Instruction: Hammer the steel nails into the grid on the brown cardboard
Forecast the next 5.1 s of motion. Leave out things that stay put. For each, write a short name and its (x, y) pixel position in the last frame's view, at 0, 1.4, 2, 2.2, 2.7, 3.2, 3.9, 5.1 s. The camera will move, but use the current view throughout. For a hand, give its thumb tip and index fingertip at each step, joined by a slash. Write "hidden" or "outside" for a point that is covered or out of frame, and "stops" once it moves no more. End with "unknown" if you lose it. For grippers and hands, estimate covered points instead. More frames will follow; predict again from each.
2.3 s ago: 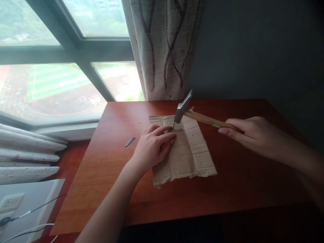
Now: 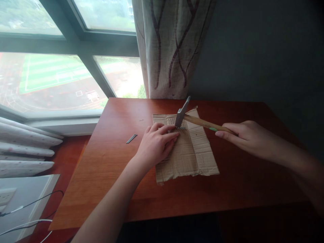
wooden-handled hammer: (197, 122) (204, 116) (258, 100) (254, 105) (253, 106) (248, 108) (250, 107) (250, 106)
steel nail: (133, 140) (133, 140) (133, 140) (133, 140) (133, 140) (136, 137) (141, 134) (175, 121)
left hand: (176, 139)/(180, 136) (175, 139)/(180, 136) (134, 132)/(135, 132) (131, 139)/(131, 140) (134, 139)/(133, 140) (135, 138)/(133, 140) (143, 136)/(141, 137) (174, 124)/(176, 123)
right hand: (216, 133)/(230, 141) (219, 131)/(236, 140) (226, 110)/(223, 124) (223, 113)/(222, 127) (221, 114)/(220, 128) (219, 115)/(217, 130) stops

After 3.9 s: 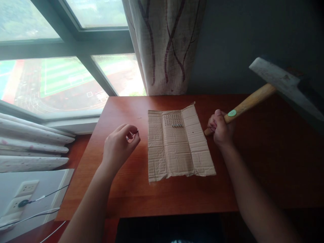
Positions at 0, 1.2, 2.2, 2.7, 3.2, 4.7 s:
wooden-handled hammer: (254, 99) (254, 98) (254, 98) (254, 98) (252, 99) (205, 109)
steel nail: (136, 133) (169, 118) (170, 119) (170, 120) (170, 121) (171, 122)
left hand: (138, 134)/(137, 135) (168, 121)/(170, 120) (167, 122)/(170, 120) (168, 122)/(170, 122) stops
right hand: (218, 110)/(217, 127) (217, 109)/(217, 126) (217, 109)/(218, 126) (217, 110)/(218, 126) (217, 110)/(217, 126) (229, 127)/(249, 135)

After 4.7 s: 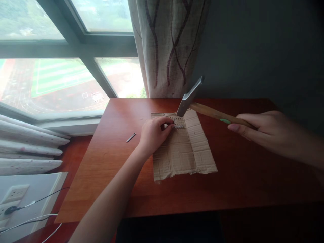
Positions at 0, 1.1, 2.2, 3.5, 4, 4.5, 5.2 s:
wooden-handled hammer: (206, 111) (200, 112) (201, 115) (199, 115) (201, 115) (198, 116) (198, 117)
left hand: (171, 125)/(173, 124) (171, 126)/(172, 125) (172, 145)/(176, 136) stops
right hand: (228, 127)/(245, 135) (220, 126)/(237, 134) (219, 130)/(233, 138) (217, 131)/(230, 139) (220, 132)/(233, 139) (217, 132)/(232, 140) (216, 133)/(232, 141)

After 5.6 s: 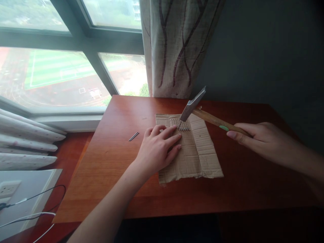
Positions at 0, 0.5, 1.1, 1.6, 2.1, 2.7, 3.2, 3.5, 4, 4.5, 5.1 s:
wooden-handled hammer: (208, 117) (206, 118) (206, 119) (202, 123) (201, 124) (200, 124) (199, 125) (209, 112) (252, 90) (256, 107) (251, 108)
left hand: (179, 146)/(182, 137) (179, 146)/(182, 137) (179, 146)/(182, 137) (179, 146)/(181, 137) (179, 146)/(182, 137) (179, 146)/(182, 137) (179, 146)/(182, 137) (179, 146)/(182, 137) (161, 129)/(165, 122) (139, 128)/(136, 132) (136, 137)/(134, 139)
right hand: (226, 133)/(241, 143) (226, 135)/(237, 143) (225, 136)/(236, 144) (220, 138)/(234, 147) (219, 139)/(235, 148) (218, 139)/(234, 147) (217, 139)/(231, 148) (224, 130)/(237, 140) (224, 108)/(224, 123) (223, 115)/(223, 128) (223, 116)/(223, 130)

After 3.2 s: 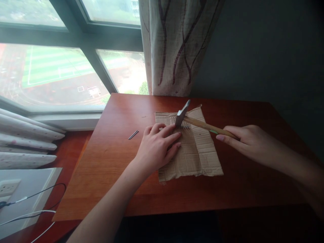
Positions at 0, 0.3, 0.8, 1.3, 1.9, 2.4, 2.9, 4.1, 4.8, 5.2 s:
wooden-handled hammer: (198, 123) (209, 110) (253, 87) (257, 104) (252, 105) stops
steel nail: (134, 136) (134, 136) (134, 136) (134, 136) (134, 136) (135, 133) (136, 134) (174, 119) (175, 121) (176, 122)
left hand: (179, 144)/(182, 135) (179, 144)/(182, 135) (161, 128)/(165, 120) (138, 126)/(136, 130) (135, 136)/(133, 137) (137, 134)/(134, 136) (138, 134)/(135, 138) (175, 121)/(177, 120) (175, 123)/(177, 122) (175, 124)/(178, 123)
right hand: (217, 137)/(231, 146) (224, 128)/(237, 138) (224, 106)/(224, 121) (223, 113)/(223, 126) stops

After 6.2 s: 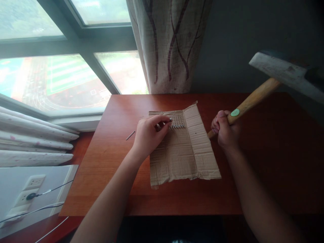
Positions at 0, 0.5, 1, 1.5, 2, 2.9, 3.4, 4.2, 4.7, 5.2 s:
wooden-handled hammer: (255, 97) (231, 85) (201, 111) (202, 109) (199, 113) (199, 115) (199, 113) (198, 116) (195, 118) (192, 120)
left hand: (169, 123)/(171, 123) (169, 123)/(171, 124) (169, 123)/(171, 123) (169, 124)/(171, 123) (169, 124)/(171, 123) (169, 142)/(175, 135) stops
right hand: (220, 111)/(220, 125) (235, 111)/(230, 122) (226, 127)/(240, 136) (224, 127)/(243, 137) (222, 129)/(239, 138) (222, 132)/(240, 141) (220, 131)/(241, 141) (218, 133)/(238, 142) (215, 134)/(233, 143) (211, 135)/(229, 144)

